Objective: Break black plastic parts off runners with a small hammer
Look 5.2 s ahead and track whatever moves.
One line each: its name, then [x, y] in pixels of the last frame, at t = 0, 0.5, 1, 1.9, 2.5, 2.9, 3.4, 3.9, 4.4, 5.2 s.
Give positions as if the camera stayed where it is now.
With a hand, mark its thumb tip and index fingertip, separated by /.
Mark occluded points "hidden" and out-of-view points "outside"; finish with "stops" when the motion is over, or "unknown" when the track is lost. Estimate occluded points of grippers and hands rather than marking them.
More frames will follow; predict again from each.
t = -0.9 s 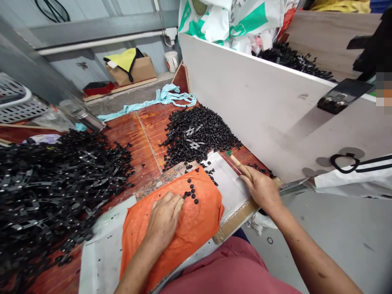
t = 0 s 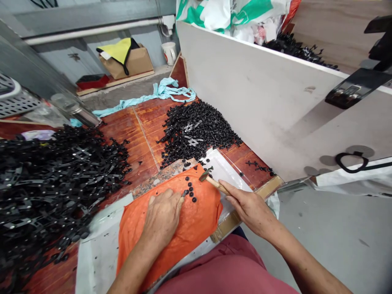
small wooden-handled hammer with green head: [222, 189] [206, 192] [201, 192] [182, 208] [222, 203] [222, 200] [225, 200] [224, 199] [224, 200] [217, 205]
black plastic branched runner piece: [183, 194] [183, 195] [180, 196] [141, 273] [166, 232] [175, 216] [189, 202] stops
left hand: [181, 199]/[179, 207] [181, 199]/[180, 207] [178, 199]/[178, 210] [150, 246]/[147, 275] [169, 225]/[168, 240] [176, 214]/[171, 230] [188, 206]/[185, 216] stops
right hand: [230, 196]/[219, 181] [217, 205]/[202, 186] [208, 201]/[199, 187] [183, 207]/[185, 206] [220, 212]/[219, 215] [222, 210]/[219, 211] [223, 210]/[220, 211] [223, 209]/[220, 211] [222, 209]/[220, 211] [228, 215]/[215, 196]

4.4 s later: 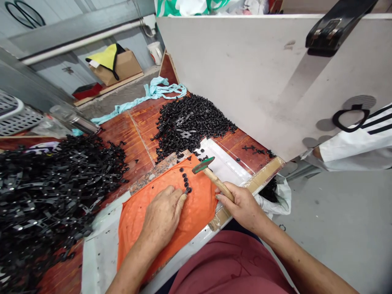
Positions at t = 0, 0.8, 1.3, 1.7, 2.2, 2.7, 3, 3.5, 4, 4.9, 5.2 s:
small wooden-handled hammer with green head: [220, 186] [210, 191] [209, 195] [211, 192] [216, 189] [221, 195] [218, 200] [210, 205] [220, 195] [192, 221] [196, 215]
black plastic branched runner piece: [186, 193] [187, 192] [186, 192] [187, 191] [187, 190] [177, 206] [184, 203] [183, 202] [163, 220] [174, 237] [166, 231]
left hand: [183, 196]/[181, 204] [183, 195]/[184, 205] [183, 193]/[184, 204] [184, 194]/[184, 205] [184, 194]/[184, 207] [177, 206]/[173, 225] [182, 206]/[180, 219] [181, 204]/[181, 214] [160, 208]/[167, 224] [179, 242]/[189, 238] [148, 229]/[151, 209]
right hand: [219, 196]/[217, 198] [223, 200]/[208, 182] [222, 203]/[207, 186] [222, 202]/[208, 183] [223, 198]/[209, 177] [227, 204]/[215, 185] [228, 211]/[212, 191] [220, 213]/[206, 194] [220, 205]/[212, 201] [182, 241]/[186, 236] [183, 242]/[192, 235]

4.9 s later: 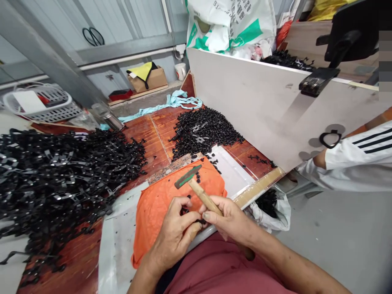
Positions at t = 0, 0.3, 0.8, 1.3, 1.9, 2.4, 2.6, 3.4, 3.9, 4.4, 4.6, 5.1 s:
small wooden-handled hammer with green head: [209, 203] [211, 201] [206, 210] [222, 201] [217, 199] [211, 196] [209, 199] [207, 198] [207, 176] [204, 187] [211, 182] [229, 182]
black plastic branched runner piece: [192, 216] [187, 209] [183, 217] [182, 209] [184, 209] [184, 209] [184, 209] [185, 207] [182, 216] [188, 209] [192, 196] [189, 181]
left hand: [195, 221]/[202, 220] [172, 207]/[172, 194] [181, 203]/[183, 201] [183, 195]/[182, 200] [184, 199]/[184, 202] [184, 197]/[184, 200] [185, 197]/[184, 199] [185, 197]/[183, 197] [184, 206]/[184, 197] [192, 202]/[187, 195] [190, 194]/[190, 187] [192, 173]/[188, 178]
right hand: [203, 215]/[203, 215] [202, 217]/[206, 217] [198, 225]/[198, 222] [220, 214]/[215, 208] [222, 208]/[211, 196] [218, 208]/[206, 187] [218, 209]/[204, 190] [217, 207]/[205, 189] [211, 184]/[208, 184] [193, 197]/[196, 196] [197, 191]/[200, 189] [231, 188]/[225, 189]

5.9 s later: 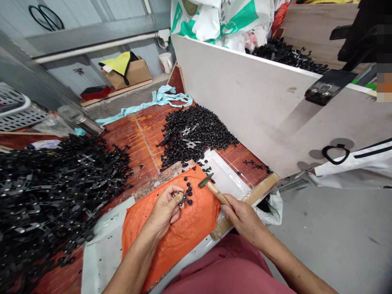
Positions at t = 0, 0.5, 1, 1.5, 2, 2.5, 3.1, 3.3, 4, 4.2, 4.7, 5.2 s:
small wooden-handled hammer with green head: [221, 198] [219, 199] [213, 194] [211, 196] [209, 200] [216, 195] [216, 199] [216, 199] [216, 200] [216, 200] [209, 195] [210, 191]
right hand: [224, 206]/[217, 203] [224, 206]/[215, 199] [221, 207]/[208, 187] [219, 207]/[207, 190] [218, 207]/[206, 191] [220, 204]/[210, 186] [222, 207]/[213, 191] [222, 206]/[212, 190] [221, 207]/[212, 190] [222, 207]/[212, 190] [217, 202]/[206, 185] [219, 203]/[210, 183]

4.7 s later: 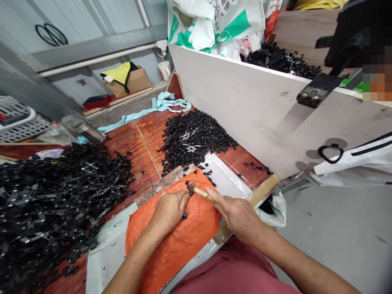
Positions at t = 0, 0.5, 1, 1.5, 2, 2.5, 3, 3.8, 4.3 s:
small wooden-handled hammer with green head: [211, 198] [212, 194] [219, 193] [217, 194] [209, 187] [207, 194] [223, 188] [228, 190] [226, 189]
left hand: [187, 194]/[186, 204] [187, 193]/[185, 204] [182, 188]/[182, 199] [185, 188]/[181, 197] [185, 188]/[184, 195] [185, 189]/[185, 196] unknown
right hand: [219, 205]/[208, 188] [221, 205]/[211, 186] [224, 202]/[216, 184] [223, 202]/[214, 185] [216, 197]/[205, 178] [215, 201]/[204, 185] [225, 195]/[218, 179] [229, 195]/[223, 186] [228, 196]/[220, 187]

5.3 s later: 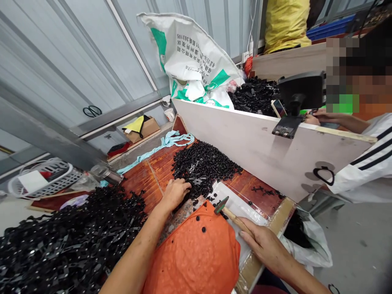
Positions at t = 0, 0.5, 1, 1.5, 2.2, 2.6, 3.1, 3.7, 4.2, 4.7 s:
small wooden-handled hammer with green head: [239, 224] [239, 223] [226, 230] [224, 225] [231, 230] [230, 230] [227, 225] [227, 225] [217, 221] [217, 223]
black plastic branched runner piece: [187, 189] [167, 181] [210, 256] [191, 241] [191, 226] [191, 227] [191, 226] [192, 227] stops
left hand: [187, 189]/[190, 189] [168, 173]/[168, 173] [205, 245]/[208, 248] [191, 236]/[191, 252] [189, 221]/[189, 234] [189, 222]/[190, 233] [189, 221]/[190, 234] [189, 222]/[191, 234] stops
right hand: [241, 231]/[231, 222] [241, 232]/[232, 221] [215, 245]/[215, 235] [225, 240]/[225, 245] [237, 240]/[234, 242] [235, 239]/[234, 240] [232, 235]/[234, 237] [231, 233]/[232, 235] [222, 229]/[213, 220] [223, 230]/[214, 222]

